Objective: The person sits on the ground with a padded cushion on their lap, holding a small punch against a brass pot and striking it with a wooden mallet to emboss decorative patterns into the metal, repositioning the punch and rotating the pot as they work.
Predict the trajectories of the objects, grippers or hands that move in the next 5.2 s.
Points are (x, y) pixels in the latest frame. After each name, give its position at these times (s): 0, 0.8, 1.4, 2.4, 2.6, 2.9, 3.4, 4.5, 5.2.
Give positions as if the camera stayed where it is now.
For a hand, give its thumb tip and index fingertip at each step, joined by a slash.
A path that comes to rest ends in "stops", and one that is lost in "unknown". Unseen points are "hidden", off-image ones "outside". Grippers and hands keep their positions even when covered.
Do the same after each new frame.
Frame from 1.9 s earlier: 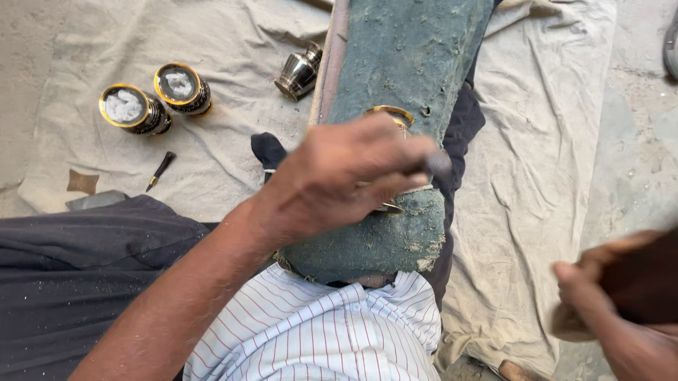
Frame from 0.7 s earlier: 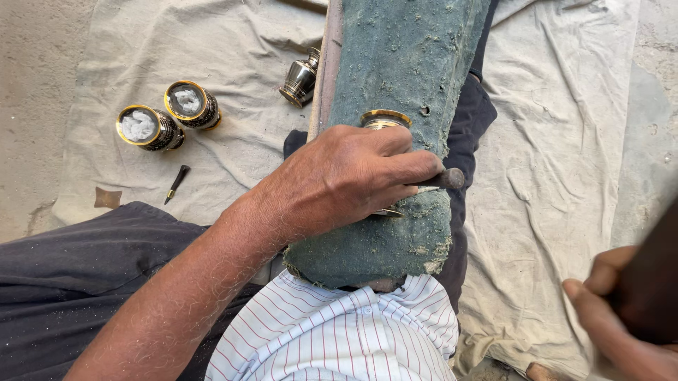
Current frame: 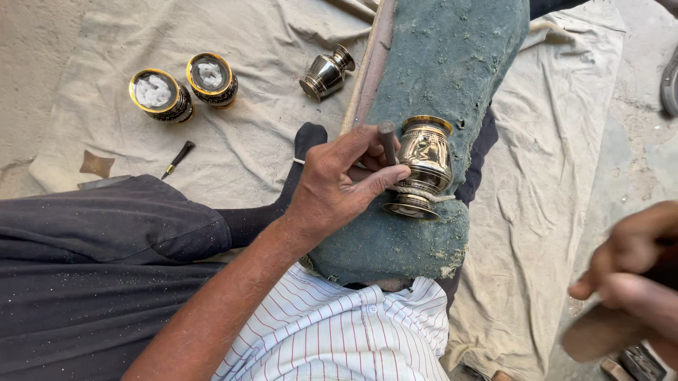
wooden mallet stick: (636, 307) (528, 172) (569, 167) (498, 186) (525, 203) (553, 227) (566, 267) (595, 244) (540, 210)
metal punch: (389, 146) (394, 170) (383, 171) (404, 161) (415, 157) (487, 184) (506, 208) (504, 199) (500, 195)
left hand: (403, 176)/(393, 144) (409, 182)/(399, 158) (404, 186)/(399, 164) (399, 178)/(407, 155) (418, 180)/(424, 157) (466, 199)/(489, 171) (473, 191)/(500, 192) (469, 183)/(500, 184) (471, 198)/(506, 178)
right hand: (597, 265)/(614, 241) (638, 227)/(605, 146) (611, 233)/(630, 191) (453, 243)/(457, 192) (471, 256)/(480, 220) (499, 286)/(540, 240) (497, 289)/(515, 280) (537, 267)/(557, 243) (546, 255)/(565, 235)

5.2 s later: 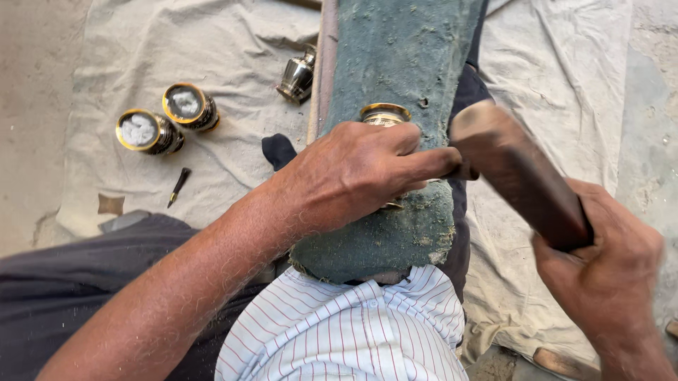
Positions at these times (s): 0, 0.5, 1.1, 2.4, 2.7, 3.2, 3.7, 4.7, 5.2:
wooden mallet stick: (524, 178) (557, 164) (506, 169) outside outside outside outside outside (591, 127)
metal punch: (458, 173) (454, 169) (420, 171) (398, 154) (388, 157) (383, 154) (374, 154) (357, 154) (293, 135)
left hand: (428, 182)/(459, 154) (424, 184)/(454, 153) (411, 180)/(435, 147) (393, 177)/(396, 137) (393, 177)/(390, 141) (389, 176)/(383, 136) (384, 177)/(374, 138) (373, 173)/(355, 139) (326, 154)/(303, 122)
right hand: (540, 227)/(556, 202) (545, 206)/(565, 176) (551, 207)/(571, 176) (578, 176)/(620, 132) (643, 191)/(651, 163) (643, 175)/(648, 145) outside (638, 135)/(667, 97) (488, 214)/(509, 178)

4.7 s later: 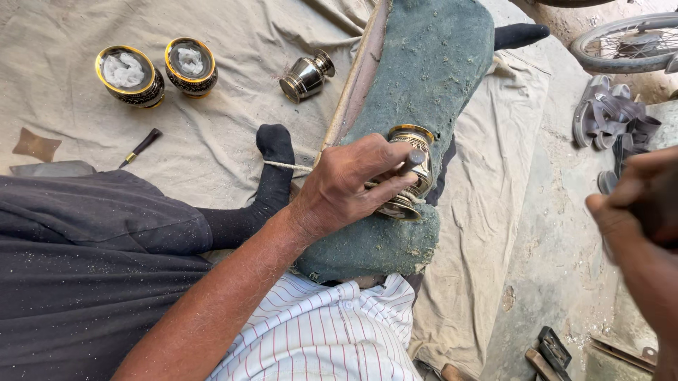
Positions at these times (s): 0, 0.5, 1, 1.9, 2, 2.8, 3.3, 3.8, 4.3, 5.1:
wooden mallet stick: (659, 206) (556, 187) (449, 210) (431, 210) (435, 211) (578, 82) (584, 178) (491, 160) outside (479, 205)
metal punch: (409, 163) (363, 132) (400, 163) (395, 167) (391, 166) (391, 166) (396, 173) (390, 171) (379, 162) (363, 143)
left hand: (415, 182)/(415, 150) (383, 156)/(379, 123) (391, 177)/(401, 156) (389, 181)/(396, 156) (387, 180)/(393, 154) (380, 181)/(386, 154) (390, 188)/(401, 163) (381, 181)/(388, 159) (378, 177)/(381, 146) (365, 169)/(367, 145)
right hand: (598, 198)/(617, 179) (473, 236)/(493, 212) (415, 232)/(421, 204) (405, 227)/(411, 197) (414, 228)/(415, 195) (549, 106)/(601, 63) (564, 166)/(564, 166) (459, 191)/(467, 163) (639, 183)/outside (440, 238)/(452, 205)

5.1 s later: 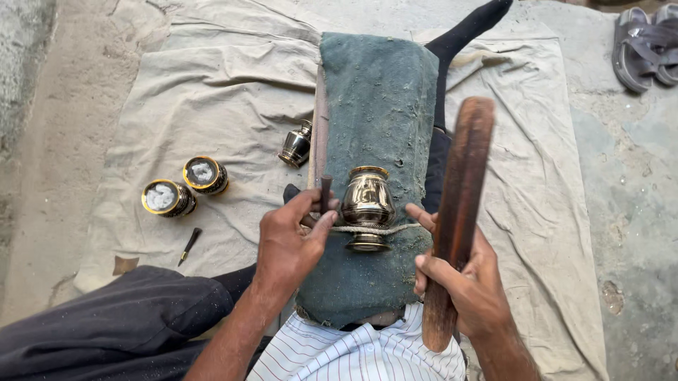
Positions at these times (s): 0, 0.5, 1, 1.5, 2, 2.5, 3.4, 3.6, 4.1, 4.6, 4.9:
wooden mallet stick: (458, 217) (433, 226) (447, 231) (539, 211) (571, 182) (526, 214) (553, 162) (551, 157) (624, 174) (602, 221) (569, 145)
metal punch: (325, 197) (257, 176) (385, 175) (418, 185) (426, 185) (420, 195) (409, 185) (395, 188) (382, 192) (370, 171) (374, 180)
left hand: (334, 218)/(330, 197) (282, 195)/(272, 174) (387, 203)/(385, 174) (404, 211)/(422, 173) (401, 205)/(422, 178) (396, 210)/(408, 182) (395, 211)/(407, 175) (389, 213)/(395, 176) (381, 212)/(378, 179) (374, 204)/(373, 155) (376, 206)/(380, 164)
right hand: (426, 262)/(433, 224) (406, 259)/(419, 225) (413, 263)/(426, 232) (476, 270)/(495, 240) (499, 240)/(521, 217) (513, 262)/(542, 247) (530, 246)/(527, 192) (534, 244)/(530, 198) (546, 240)/(560, 191) (543, 222)/(577, 168) (527, 210)/(518, 174)

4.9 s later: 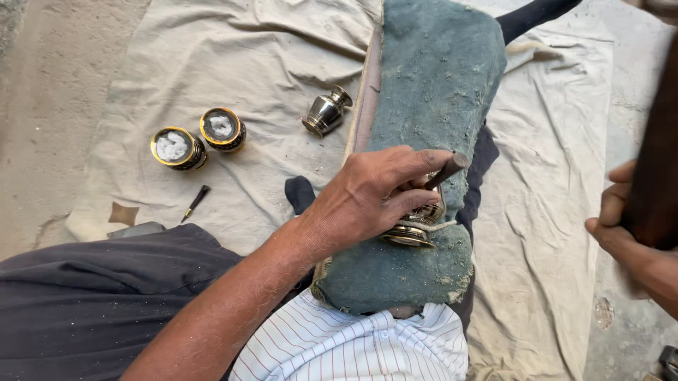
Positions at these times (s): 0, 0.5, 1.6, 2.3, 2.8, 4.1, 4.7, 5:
wooden mallet stick: (657, 169) (549, 179) (533, 108) (629, 81) (505, 203) (596, 213) (626, 245) (636, 210)
metal punch: (443, 175) (438, 182) (419, 176) (405, 187) (382, 191) (497, 195) (463, 194) (478, 181)
left hand: (438, 203)/(455, 158) (434, 205)/(436, 172) (424, 201)/(421, 167) (417, 204)/(409, 174) (384, 219)/(382, 185) (465, 210)/(493, 185) (454, 214)/(470, 186) (454, 207)/(478, 171)
right hand: (585, 229)/(587, 190) (599, 205)/(588, 168) (603, 204)/(582, 163) (606, 175)/(593, 141) (469, 257)/(472, 219) (524, 266)/(547, 251) (592, 260)/(566, 265) (557, 247)/(588, 231)

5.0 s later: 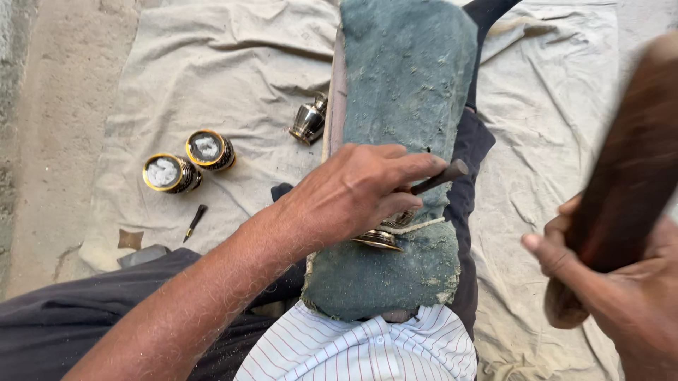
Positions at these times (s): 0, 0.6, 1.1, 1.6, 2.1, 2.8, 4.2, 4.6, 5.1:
wooden mallet stick: (620, 190) (547, 203) (630, 138) (540, 162) (615, 139) (545, 160) (445, 199) (517, 220) (552, 255)
metal punch: (438, 178) (419, 198) (418, 175) (403, 182) (391, 198) (392, 182) (382, 200) (444, 183) (469, 192)
shiny brass pot: (386, 206) (386, 206) (386, 206) (386, 206) (386, 206) (386, 206) (388, 209) (411, 220) (411, 220)
left hand: (417, 207)/(437, 168) (405, 214)/(415, 181) (404, 208)/(425, 162) (398, 209)/(404, 167) (391, 216)/(388, 186) (388, 209)/(399, 165) (383, 223)/(386, 193) (433, 214)/(445, 178) (438, 217)/(473, 179)
right hand: (538, 237)/(573, 217) (543, 244)/(573, 238) (557, 245)/(585, 233) (545, 230)/(568, 207) (580, 247)/(592, 223) (577, 209)/(576, 179) (430, 253)/(424, 203) (472, 267)/(488, 229) (493, 295)/(513, 272)

